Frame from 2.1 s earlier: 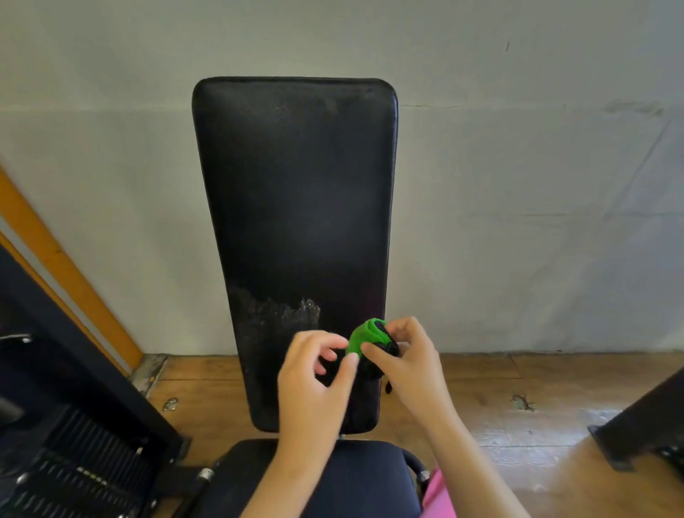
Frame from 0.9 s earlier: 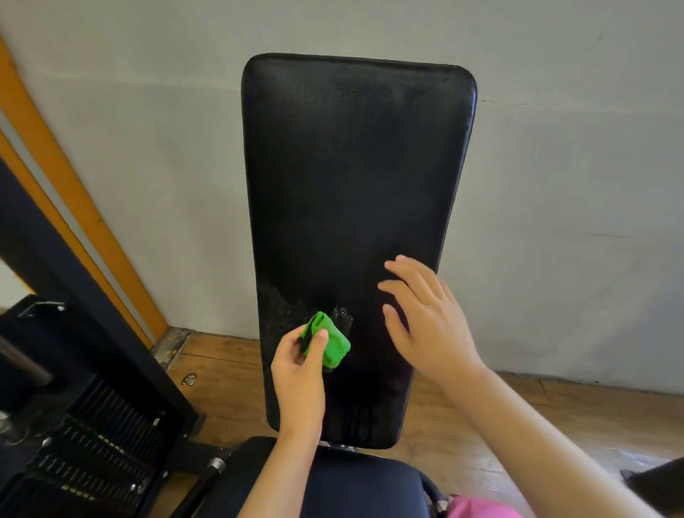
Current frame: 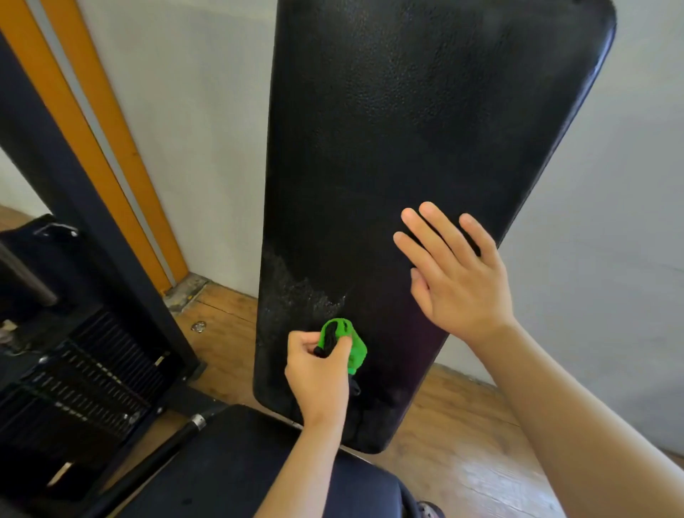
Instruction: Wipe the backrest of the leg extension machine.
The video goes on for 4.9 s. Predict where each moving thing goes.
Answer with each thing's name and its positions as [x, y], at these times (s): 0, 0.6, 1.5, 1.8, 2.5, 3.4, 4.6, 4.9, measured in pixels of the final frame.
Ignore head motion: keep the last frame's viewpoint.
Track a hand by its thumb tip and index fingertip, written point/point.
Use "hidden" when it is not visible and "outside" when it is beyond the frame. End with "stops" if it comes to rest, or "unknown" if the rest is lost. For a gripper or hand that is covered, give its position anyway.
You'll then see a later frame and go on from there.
green and black cleaning cloth: [342, 345] [318, 348] [301, 305] [289, 297] [263, 302] [252, 302] [264, 344] [288, 307]
left hand: [345, 334]/[328, 338] [324, 330]/[305, 334] [300, 290]/[284, 289] [294, 283]/[275, 280] [266, 286]/[247, 285] [253, 284]/[245, 278] [266, 330]/[248, 332] [295, 295]/[274, 294]

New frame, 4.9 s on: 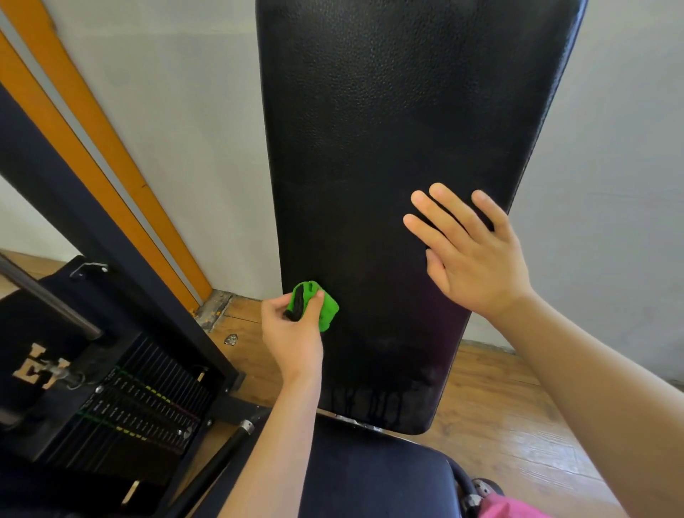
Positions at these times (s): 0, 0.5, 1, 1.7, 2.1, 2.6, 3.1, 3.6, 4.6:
green and black cleaning cloth: [313, 304] [317, 345] [334, 368] [359, 372] [384, 355] [402, 352] [402, 382] [424, 352] [434, 405]
left hand: [318, 292]/[297, 293] [320, 336]/[304, 333] [337, 359]/[320, 358] [361, 358]/[345, 361] [388, 344]/[371, 345] [405, 340]/[387, 339] [404, 368]/[388, 372] [430, 338]/[410, 338] [437, 395]/[421, 405]
right hand: [429, 239]/[409, 203] [431, 238]/[411, 202] [430, 239]/[409, 202] [430, 239]/[409, 203] [432, 238]/[411, 200] [433, 238]/[411, 202] [449, 302]/[421, 270] stops

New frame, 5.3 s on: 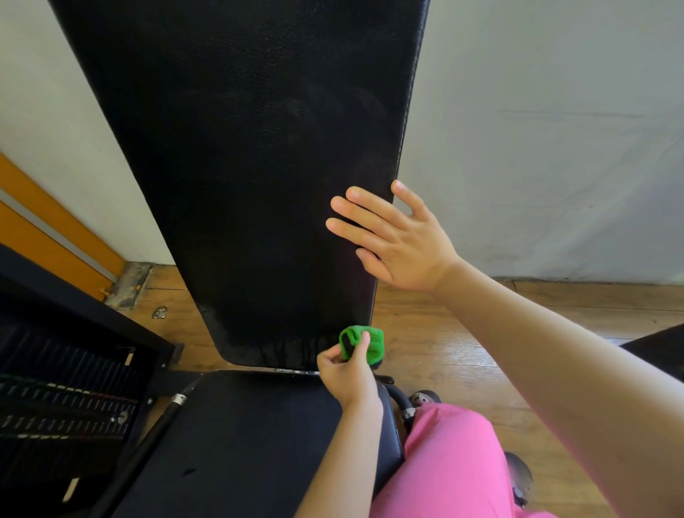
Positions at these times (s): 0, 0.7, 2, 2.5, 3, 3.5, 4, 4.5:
green and black cleaning cloth: [362, 345] [325, 363] [251, 347] [210, 322] [213, 341] [208, 344] [210, 333] [238, 359]
left hand: [365, 334]/[349, 343] [327, 349]/[310, 355] [250, 335]/[233, 340] [208, 310]/[190, 311] [214, 330]/[198, 327] [206, 335]/[201, 329] [210, 325]/[194, 321] [239, 347]/[225, 349]
right hand: [357, 236]/[329, 207] [358, 237]/[330, 209] [364, 267]/[399, 213] [313, 256]/[390, 205] [315, 257]/[386, 206] [317, 258]/[388, 207] stops

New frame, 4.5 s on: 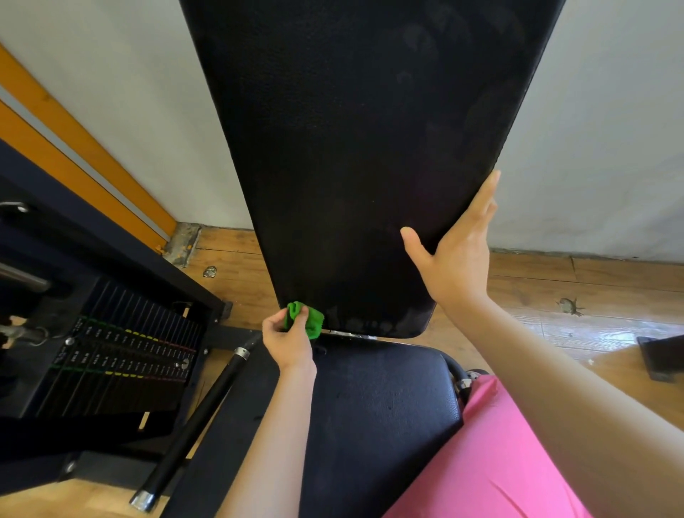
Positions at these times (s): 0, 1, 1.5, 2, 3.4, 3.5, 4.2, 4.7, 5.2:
green and black cleaning cloth: [303, 319] [323, 330] [330, 319] [377, 334] [340, 330] [355, 332] [402, 334] [413, 321] [459, 295]
left hand: [304, 308]/[291, 309] [326, 323]/[313, 320] [332, 315]/[319, 312] [374, 331]/[362, 323] [290, 233]/[275, 217] [289, 232]/[276, 217] [289, 233]/[273, 218] [287, 230]/[272, 216] [285, 229]/[268, 216]
right hand: [402, 224]/[491, 166] [429, 231]/[503, 166] [433, 243]/[484, 181] [381, 338]/[377, 335] [338, 328]/[341, 332] [358, 331]/[362, 336] [403, 332]/[409, 335] [412, 320]/[418, 325] [450, 293]/[454, 291]

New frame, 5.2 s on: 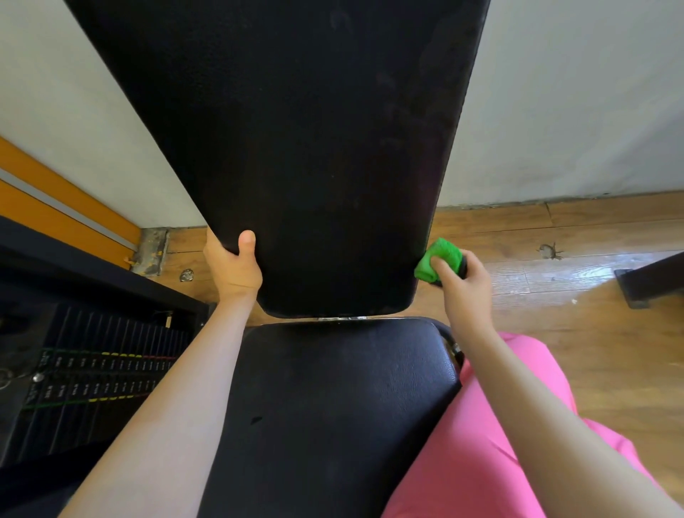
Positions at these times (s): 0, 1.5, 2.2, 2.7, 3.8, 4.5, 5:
green and black cleaning cloth: [441, 262] [400, 319] [339, 325] [325, 325] [337, 329] [300, 324] [293, 326]
left hand: [247, 222]/[226, 210] [249, 223]/[231, 212] [243, 221]/[249, 216] [240, 222]/[246, 213] [340, 330]/[338, 322] [303, 323]/[298, 323] [292, 325]/[288, 318]
right hand: [432, 262]/[435, 259] [396, 315]/[398, 325] [339, 317]/[348, 322] [324, 319]/[329, 324] [339, 330]/[336, 327] [379, 237]/[436, 191] [365, 232]/[437, 187]

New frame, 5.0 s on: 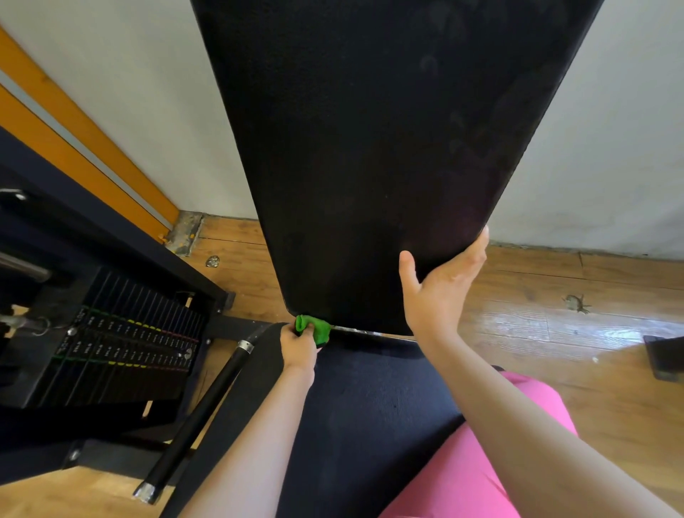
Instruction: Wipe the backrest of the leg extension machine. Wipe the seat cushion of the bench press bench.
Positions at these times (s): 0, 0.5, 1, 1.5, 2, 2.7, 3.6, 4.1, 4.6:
green and black cleaning cloth: [311, 329] [287, 320] [313, 324] [361, 278] [510, 133] outside hidden hidden hidden
left hand: [310, 327]/[307, 321] [286, 320]/[285, 311] [317, 323]/[306, 320] [367, 268]/[348, 272] [538, 120]/[491, 125] outside unknown
right hand: [402, 252]/[480, 222] [403, 252]/[481, 222] [407, 257]/[477, 214] [447, 274]/[487, 236] [582, 305]/[602, 277] outside unknown

